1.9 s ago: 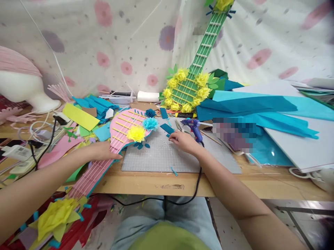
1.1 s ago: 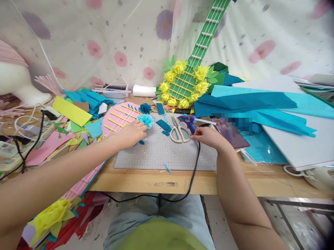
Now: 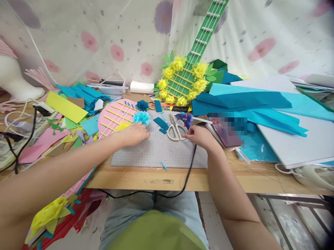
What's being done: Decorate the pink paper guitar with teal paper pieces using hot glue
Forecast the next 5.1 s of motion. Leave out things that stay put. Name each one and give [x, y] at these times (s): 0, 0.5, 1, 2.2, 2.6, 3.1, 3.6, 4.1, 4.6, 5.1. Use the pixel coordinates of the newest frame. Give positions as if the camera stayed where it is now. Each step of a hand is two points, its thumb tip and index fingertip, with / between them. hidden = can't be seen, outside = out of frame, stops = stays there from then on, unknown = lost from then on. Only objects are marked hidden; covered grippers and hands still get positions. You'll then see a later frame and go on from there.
purple hot glue gun: [186, 119] [186, 119] [186, 119] [186, 119] [186, 119] [186, 119] [186, 119] [186, 118] [189, 110] [183, 121]
small teal paper leaf: hidden hidden [128, 113] [133, 109] [134, 110] [128, 106] [130, 106] [138, 108] [158, 119] [161, 124]
left hand: [142, 136]/[143, 140] [131, 115]/[129, 112] [128, 113]/[122, 108] [136, 110]/[130, 107] [135, 111]/[133, 109] [130, 108]/[127, 105] [132, 108]/[128, 107] [139, 108]/[137, 109] [161, 120]/[160, 120] [160, 123]/[158, 124]
right hand: [183, 135]/[190, 137] [166, 141]/[173, 141] [137, 115]/[138, 111] [137, 112]/[141, 107] [139, 114]/[140, 110] [143, 113]/[140, 109] [178, 131]/[183, 135] [181, 124]/[186, 125] [184, 113]/[184, 121] [177, 124]/[179, 125]

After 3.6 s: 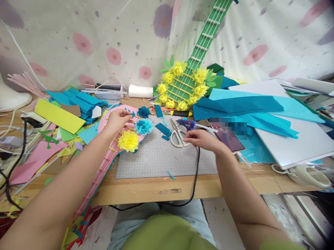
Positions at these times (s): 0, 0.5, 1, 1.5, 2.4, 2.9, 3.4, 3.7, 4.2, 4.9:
purple hot glue gun: [189, 124] [189, 124] [194, 118] [187, 128] [185, 128] [197, 121] [189, 121] [188, 122] [186, 123] [190, 119]
small teal paper leaf: [133, 115] [141, 116] [161, 126] [164, 131] [165, 132] [165, 131] [159, 123] [151, 116] stops
left hand: [135, 117]/[131, 116] [143, 117]/[141, 118] [165, 127]/[164, 128] [163, 130]/[162, 131] [164, 131]/[162, 132] [165, 132]/[163, 132] [160, 124]/[157, 124] [155, 114]/[149, 116] [152, 116]/[145, 119] [151, 115]/[145, 118]
right hand: [183, 139]/[188, 143] [184, 130]/[189, 131] [189, 121]/[188, 127] [181, 132]/[182, 131] [181, 132]/[181, 131] [190, 124]/[190, 130] [184, 125]/[190, 124] [183, 129]/[190, 132] [175, 127]/[180, 132] [191, 129]/[191, 124]

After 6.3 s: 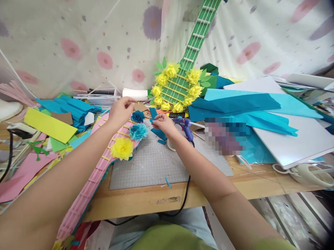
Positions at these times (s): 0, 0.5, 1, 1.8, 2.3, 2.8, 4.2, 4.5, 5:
pink paper guitar: [109, 152] [109, 152] [109, 152] [109, 152] [105, 152] hidden [117, 165] stops
small teal paper leaf: [152, 120] [154, 119] [156, 119] [155, 120] [151, 119] [147, 119] [162, 125] [161, 125] [155, 124]
left hand: [134, 106]/[136, 104] [142, 123]/[147, 121] [142, 123]/[151, 123] [139, 117]/[145, 116] [136, 107]/[137, 104] unknown
right hand: [153, 121]/[156, 118] [156, 119]/[157, 115] [158, 118]/[160, 115] [156, 120]/[158, 116] [152, 120]/[156, 117] [148, 120]/[151, 116] [165, 125]/[168, 124] [163, 126]/[166, 123] [156, 126]/[158, 123]

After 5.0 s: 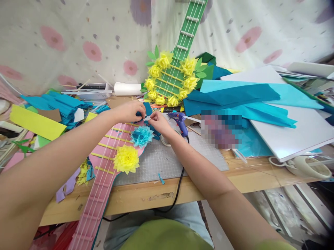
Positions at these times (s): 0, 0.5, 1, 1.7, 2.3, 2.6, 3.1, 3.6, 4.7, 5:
left hand: [141, 118]/[143, 120] [140, 116]/[143, 119] [139, 117]/[143, 120] [139, 116]/[143, 120] [138, 117]/[142, 120] [139, 117]/[143, 120] [140, 117]/[141, 120] [132, 119]/[133, 119] [138, 130]/[132, 133] [135, 127]/[130, 128]
right hand: [149, 121]/[151, 118] [144, 121]/[147, 117] [142, 121]/[147, 117] [143, 122]/[147, 118] [148, 124]/[145, 120] [148, 124]/[144, 121] [146, 123]/[142, 122] [165, 130]/[159, 127] [173, 124]/[178, 120] [172, 123]/[177, 122]

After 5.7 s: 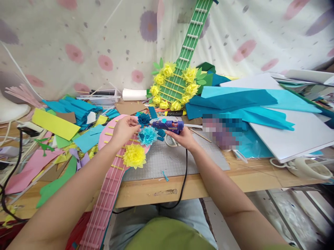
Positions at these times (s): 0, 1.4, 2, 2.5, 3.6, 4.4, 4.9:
purple hot glue gun: [171, 126] [184, 118] [182, 120] stops
small teal paper leaf: [141, 125] [136, 115] [130, 112] [141, 111] [139, 121] [135, 116] [137, 115]
left hand: [142, 126]/[137, 123] [137, 117]/[130, 115] [129, 115]/[127, 111] [141, 113]/[138, 110] [136, 122]/[136, 125] [131, 124]/[132, 126] [136, 125]/[136, 127]
right hand: [165, 132]/[164, 127] [178, 121]/[180, 122] [180, 126]/[188, 126] [145, 114]/[147, 116] [140, 121]/[147, 121] [142, 124]/[139, 118] [144, 121]/[142, 113]

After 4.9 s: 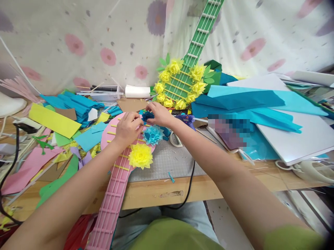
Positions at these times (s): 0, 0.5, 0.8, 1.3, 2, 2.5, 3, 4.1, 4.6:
left hand: [141, 124]/[141, 126] [144, 123]/[145, 124] [146, 122]/[146, 124] [145, 122]/[146, 123] [146, 121]/[149, 116] [145, 122]/[148, 114] [146, 121]/[148, 113] [147, 136]/[143, 131] [145, 134]/[142, 133]
right hand: [149, 119]/[147, 111] [149, 119]/[147, 110] [149, 119]/[147, 110] [151, 122]/[148, 111] [151, 122]/[147, 112] [150, 121]/[146, 111] [150, 122]/[148, 110] [186, 130]/[192, 134] [187, 127]/[196, 130]

